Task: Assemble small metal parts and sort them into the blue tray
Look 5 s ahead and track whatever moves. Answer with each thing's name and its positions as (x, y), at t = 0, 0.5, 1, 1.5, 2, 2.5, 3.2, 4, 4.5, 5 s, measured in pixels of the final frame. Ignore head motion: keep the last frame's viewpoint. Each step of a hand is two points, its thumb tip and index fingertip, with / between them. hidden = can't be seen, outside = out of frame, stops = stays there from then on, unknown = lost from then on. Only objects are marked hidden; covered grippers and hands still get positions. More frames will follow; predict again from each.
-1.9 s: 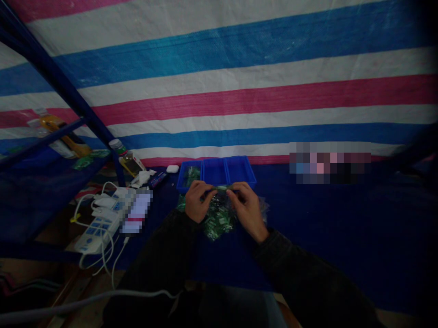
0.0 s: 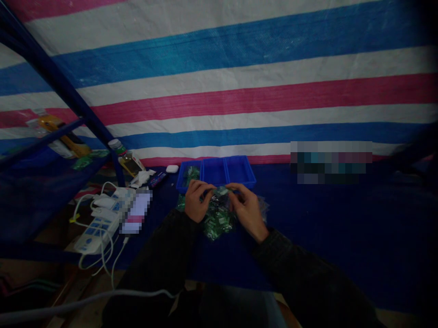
small clear bag with green part: (221, 194) (221, 189) (221, 186) (221, 192) (218, 193) (219, 193) (219, 191) (188, 171) hidden hidden
left hand: (214, 190)/(216, 190) (216, 191)/(214, 187) (211, 190)/(219, 187) (216, 191)/(215, 190) (221, 196)/(218, 187) (220, 195)/(214, 202) (218, 194)/(215, 195) (190, 171)/(192, 165) (195, 176)/(197, 171) (210, 184)/(215, 181)
right hand: (229, 192)/(225, 189) (229, 190)/(227, 191) (233, 189)/(228, 186) (227, 192)/(227, 194) (223, 195)/(222, 195) (222, 197)/(222, 198) (223, 194)/(223, 193) (237, 185)/(233, 188) (220, 198)/(220, 198) (265, 205)/(263, 204)

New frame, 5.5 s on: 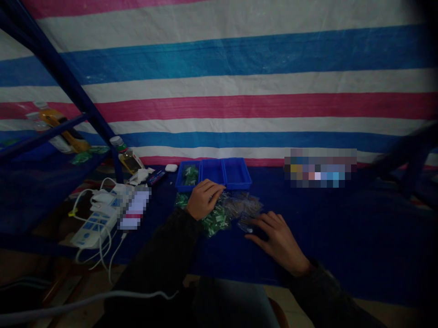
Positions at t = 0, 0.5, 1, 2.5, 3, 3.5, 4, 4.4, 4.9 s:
small clear plastic bag: (248, 225) (246, 220) (218, 192) (222, 198) (223, 191) (223, 194) (225, 195) (233, 179) (230, 169)
left hand: (222, 192)/(227, 190) (224, 199)/(229, 195) (217, 193)/(217, 196) (219, 193)/(220, 194) (217, 192)/(222, 191) (218, 192)/(220, 193) (219, 193)/(221, 194) stops
right hand: (249, 233)/(249, 224) (250, 226)/(247, 225) (222, 193)/(222, 197) (227, 195)/(225, 195) (228, 194)/(231, 191) (230, 194)/(225, 192) (231, 193)/(231, 187) (241, 186)/(238, 180) (241, 188)/(239, 188)

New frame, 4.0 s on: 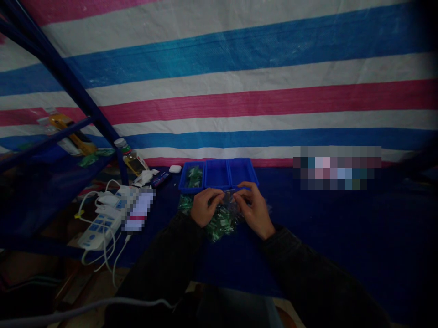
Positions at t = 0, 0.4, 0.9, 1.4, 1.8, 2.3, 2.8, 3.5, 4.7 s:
small clear plastic bag: (229, 198) (238, 181) (235, 170) stops
right hand: (236, 195)/(236, 189) (246, 188)/(243, 181) (247, 190)/(245, 189) (242, 199)/(244, 200) (241, 192)/(242, 193) (244, 195)/(245, 200) (237, 192)/(238, 201) (235, 195)/(236, 204) (231, 200)/(230, 202)

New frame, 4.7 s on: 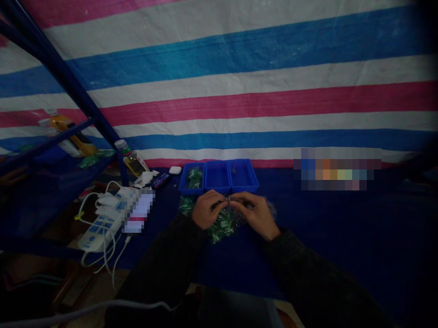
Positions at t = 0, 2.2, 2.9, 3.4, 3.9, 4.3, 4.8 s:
left hand: (229, 204)/(229, 205) (219, 197)/(220, 196) (220, 196)/(221, 190) (224, 197)/(224, 196) (221, 198)/(226, 195) (223, 197)/(224, 196) (221, 195)/(220, 187)
right hand: (231, 202)/(231, 204) (206, 214)/(203, 221) (230, 196)/(230, 191) (228, 196)/(228, 198) (231, 196)/(230, 194) (229, 196)/(228, 198) (235, 198)/(235, 200)

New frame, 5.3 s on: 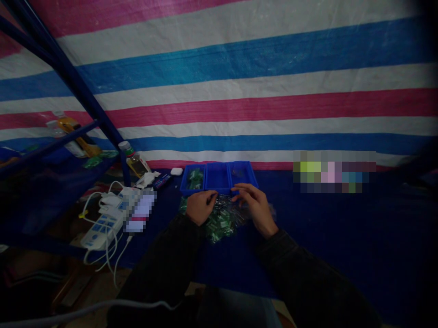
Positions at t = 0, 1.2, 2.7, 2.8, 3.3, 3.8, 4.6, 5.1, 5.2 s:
left hand: (217, 195)/(218, 194) (222, 199)/(222, 199) (223, 200)/(222, 203) (223, 200)/(222, 202) (221, 198)/(226, 195) (225, 200)/(224, 201) (224, 200)/(223, 200) (220, 196)/(220, 190) (217, 195)/(223, 192)
right hand: (240, 190)/(235, 186) (228, 203)/(226, 206) (227, 200)/(228, 198) (228, 200)/(228, 199) (234, 198)/(227, 193) (226, 200)/(226, 200) (226, 201)/(225, 199) (230, 198)/(229, 196) (231, 196)/(228, 195)

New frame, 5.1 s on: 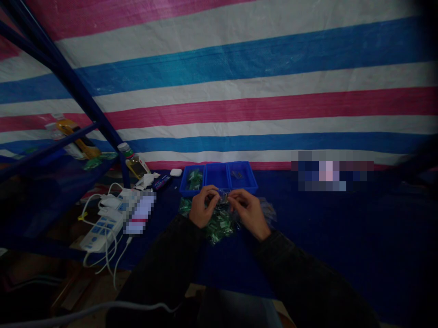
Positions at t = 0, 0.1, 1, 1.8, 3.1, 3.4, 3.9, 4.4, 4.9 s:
small clear plastic bag: (224, 197) (223, 195) (225, 201) (224, 201) (228, 198) (235, 176) (239, 177) stops
left hand: (219, 197)/(220, 191) (217, 196)/(222, 193) (223, 201)/(223, 202) (222, 198)/(224, 198) (219, 196)/(217, 195) (218, 196)/(219, 194) stops
right hand: (229, 198)/(229, 196) (230, 197)/(228, 196) (227, 200)/(228, 198) (227, 200)/(226, 199) (233, 196)/(235, 194) (242, 190)/(238, 183) (236, 199)/(235, 199) (237, 201)/(239, 204) (232, 204)/(236, 207)

